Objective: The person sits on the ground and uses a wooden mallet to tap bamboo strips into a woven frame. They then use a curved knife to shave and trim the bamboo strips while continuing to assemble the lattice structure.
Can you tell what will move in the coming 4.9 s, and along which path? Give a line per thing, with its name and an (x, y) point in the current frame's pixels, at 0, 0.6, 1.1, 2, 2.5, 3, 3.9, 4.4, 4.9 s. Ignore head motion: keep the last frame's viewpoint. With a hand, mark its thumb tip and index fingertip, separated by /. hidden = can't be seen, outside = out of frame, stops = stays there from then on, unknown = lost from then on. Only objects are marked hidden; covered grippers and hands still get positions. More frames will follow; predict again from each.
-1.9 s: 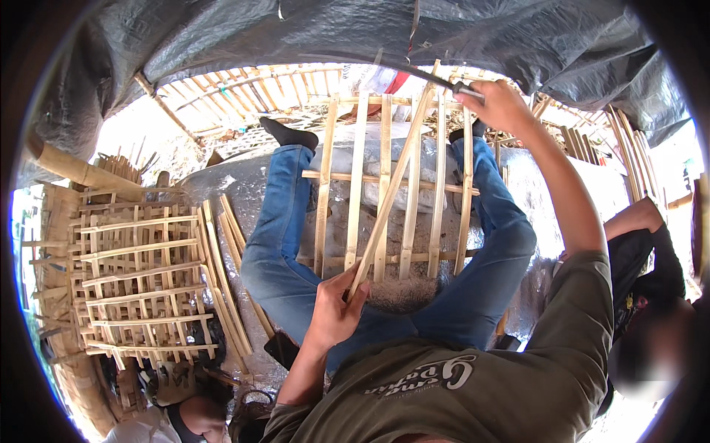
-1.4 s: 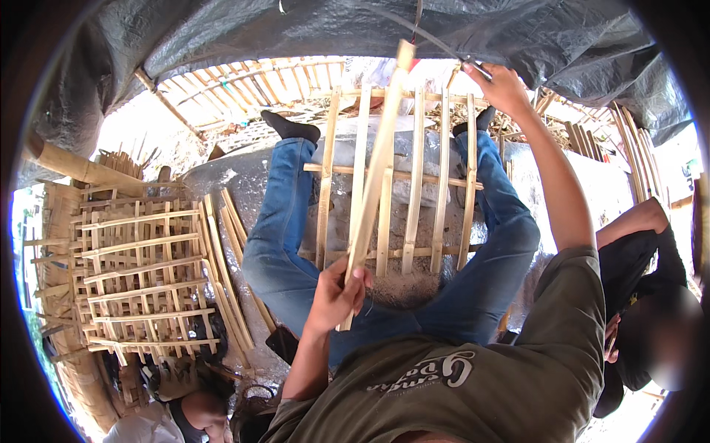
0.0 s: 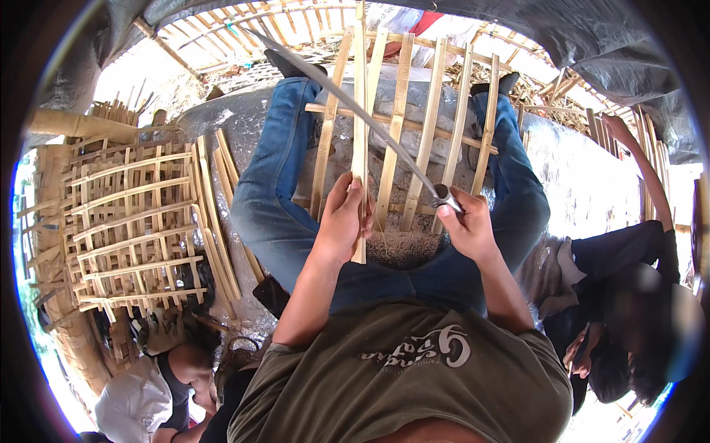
long curved knife: (357, 110) (292, 196) (338, 135) (321, 154) (337, 139) (354, 84) (375, 46) (373, 40) (350, 51)
long flat bamboo strip: (361, 131) (369, 130) (386, 137) (403, 143) (420, 154) (409, 149) (398, 140) (386, 136) (371, 135)
left hand: (357, 180)/(367, 183) (366, 164)/(375, 156) (377, 177)/(395, 169) (385, 190)/(395, 200) (394, 207)/(401, 214) (379, 207)/(393, 212) (373, 206)/(378, 213) (354, 209)/(368, 208) (334, 215)/(350, 221)
right hand: (433, 206)/(441, 208) (394, 271)/(408, 257) (410, 225)/(426, 224) (413, 215)/(431, 199) (431, 196)/(448, 177) (441, 158)/(453, 151) (444, 92)/(463, 94) (444, 91)/(459, 91) (441, 94)/(459, 90)

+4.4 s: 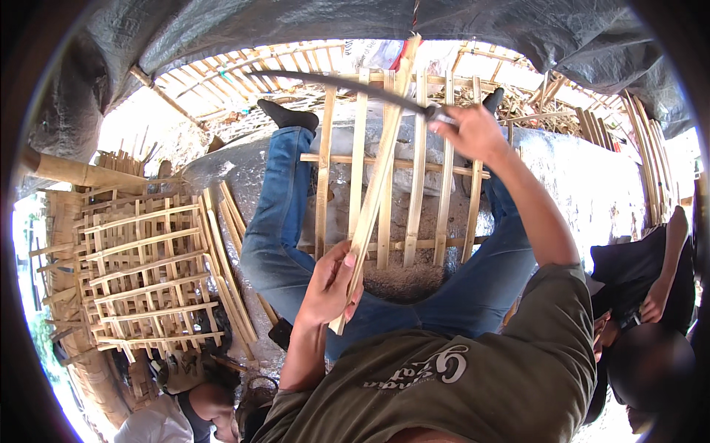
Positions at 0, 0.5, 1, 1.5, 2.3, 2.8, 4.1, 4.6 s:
long curved knife: (355, 85) (334, 101) (366, 57) (380, 33) (403, 19) (398, 10) (295, 213) (305, 210)
long flat bamboo strip: (376, 183) (361, 184) (354, 184) (349, 180) (322, 174) (305, 178) (369, 148) (359, 154)
left hand: (352, 255)/(367, 252) (334, 263)/(350, 266) (334, 260)/(346, 263) (348, 292)/(339, 268) (333, 267)/(326, 251) (319, 228)/(319, 222) (364, 247)/(350, 242) (355, 248)/(343, 244)
right hand: (428, 128)/(444, 124) (424, 132)/(443, 123) (431, 92)/(449, 95) (439, 78)/(454, 78) (434, 56)/(448, 77) (429, 62)/(440, 58) (402, 223)/(399, 208) (417, 209)/(410, 193)

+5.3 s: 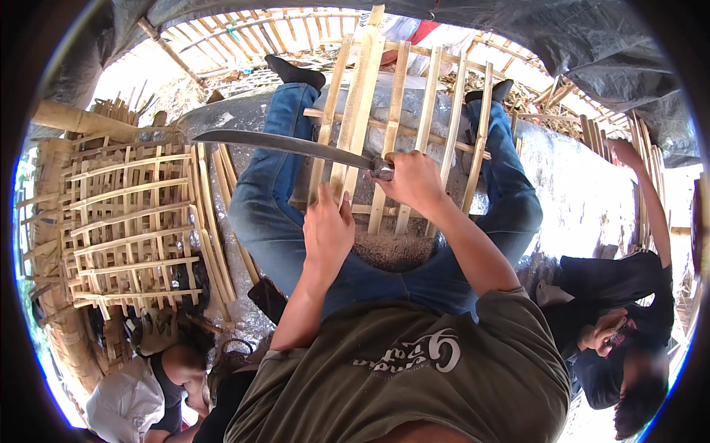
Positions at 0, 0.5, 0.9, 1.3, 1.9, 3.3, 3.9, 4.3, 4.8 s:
long curved knife: (296, 145) (284, 155) (300, 140) (318, 136) (341, 118) (320, 114) (421, 46) (305, 122) (394, 57)
long flat bamboo strip: (355, 120) (354, 117) (361, 112) (378, 113) (384, 113) (387, 115) (360, 106) (369, 115) (377, 119)
left hand: (345, 198)/(332, 189) (344, 186)/(336, 178) (348, 192)/(341, 174) (358, 195)/(351, 174) (367, 186)/(360, 172) (375, 189)/(361, 183) (357, 171)/(345, 174) (367, 180)/(353, 175) (365, 201)/(354, 196)
right hand: (381, 181)/(394, 172) (387, 169)/(393, 158) (413, 144)/(408, 129) (426, 145)/(426, 129) (448, 128)/(449, 116) (433, 137)/(431, 123) (457, 93)/(466, 100) (418, 143)/(415, 128) (455, 103)/(456, 98)

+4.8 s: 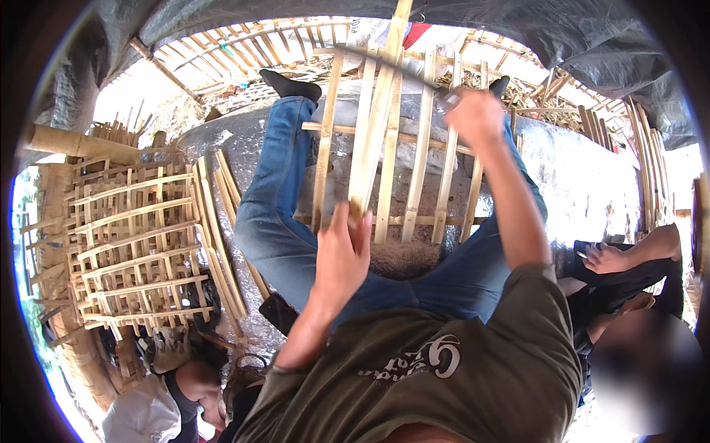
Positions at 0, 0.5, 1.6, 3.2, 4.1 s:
long curved knife: (388, 64) (337, 78) (392, 25) (418, 6) (420, 13)
long flat bamboo strip: (376, 131) (381, 127) (393, 138) (395, 166) (400, 146)
left hand: (369, 214)/(358, 210) (372, 209)/(358, 198) (369, 242)/(356, 237) (357, 278)/(350, 266) (358, 263)/(346, 249)
right hand: (453, 107)/(454, 101) (440, 122)/(444, 113) (471, 82)/(471, 83) (481, 79)/(484, 77) (489, 87)/(492, 84)

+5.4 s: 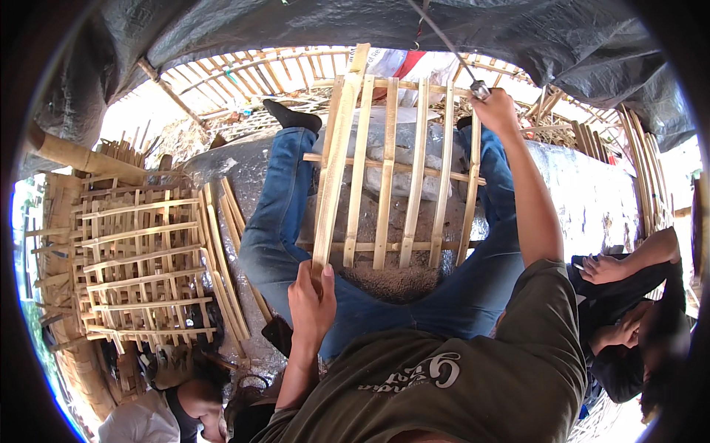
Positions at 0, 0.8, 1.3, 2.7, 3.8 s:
long curved knife: (442, 37) (434, 71) (455, 86) (315, 210) (341, 137)
long flat bamboo strip: (336, 166) (387, 185) (380, 188) (375, 180) (383, 183)
left hand: (331, 268)/(319, 270) (348, 279)/(340, 281) (352, 264)/(357, 276) (363, 243)/(366, 256) (369, 257)/(370, 273)
right hand: (470, 97)/(481, 105) (476, 111)/(480, 106) (472, 137)/(484, 149) (418, 210)/(415, 196) (437, 165)/(438, 161)

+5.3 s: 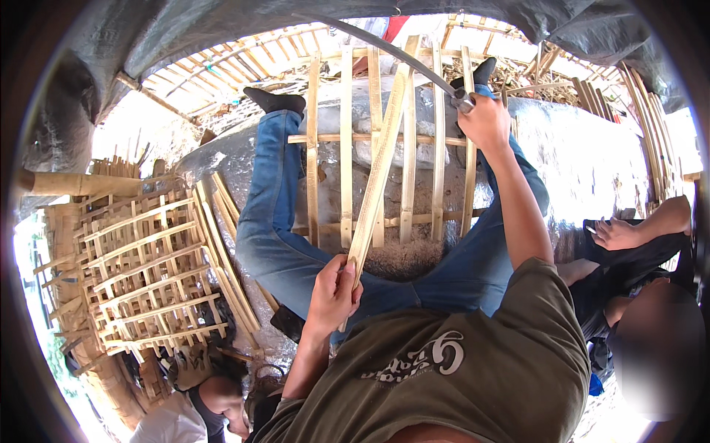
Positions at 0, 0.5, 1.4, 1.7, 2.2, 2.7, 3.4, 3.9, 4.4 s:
long curved knife: (390, 50) (315, 136) (377, 76) (441, 131) (292, 233) (292, 223) (299, 183) (308, 165) (319, 109)
long flat bamboo strip: (377, 177) (379, 169) (369, 183) (356, 184) (361, 172) (349, 166) (370, 156) (379, 152) (374, 151)
left hand: (353, 262)/(360, 272) (356, 252)/(363, 268) (344, 261)/(356, 278) (341, 244)/(358, 261) (359, 229)/(368, 237) (353, 225)/(356, 227) (360, 222)/(358, 224) (360, 231)/(358, 234) (354, 236)/(351, 241)
right hand: (460, 109)/(463, 104) (424, 157)/(425, 152) (446, 125)/(449, 122) (435, 150)/(451, 161) (404, 236)/(400, 224) (395, 218)/(391, 206) (406, 193)/(405, 183) (425, 166)/(421, 159) (434, 124)/(432, 112)

